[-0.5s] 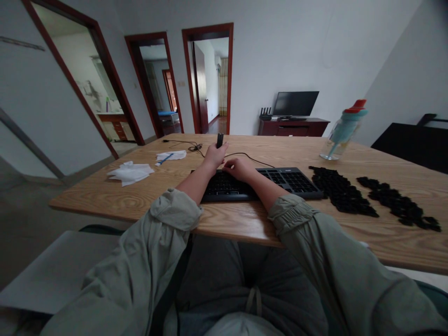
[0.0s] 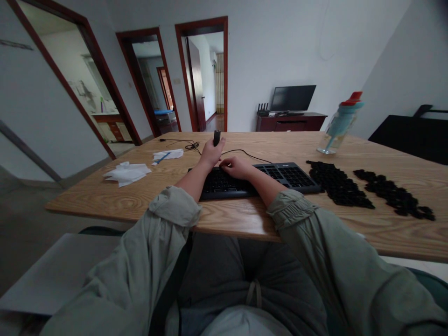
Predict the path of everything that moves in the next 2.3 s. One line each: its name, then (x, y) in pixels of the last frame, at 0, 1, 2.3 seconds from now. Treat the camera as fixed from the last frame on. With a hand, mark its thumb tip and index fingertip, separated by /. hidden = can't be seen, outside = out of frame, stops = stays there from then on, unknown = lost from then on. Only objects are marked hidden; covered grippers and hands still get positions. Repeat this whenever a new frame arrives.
black-handled prying tool: (216, 140) (213, 140) (186, 133)
left hand: (226, 138)/(222, 146) (222, 135)/(220, 146) (192, 121)/(195, 138)
right hand: (223, 167)/(218, 168) (219, 169)/(216, 170) (223, 160)/(223, 159)

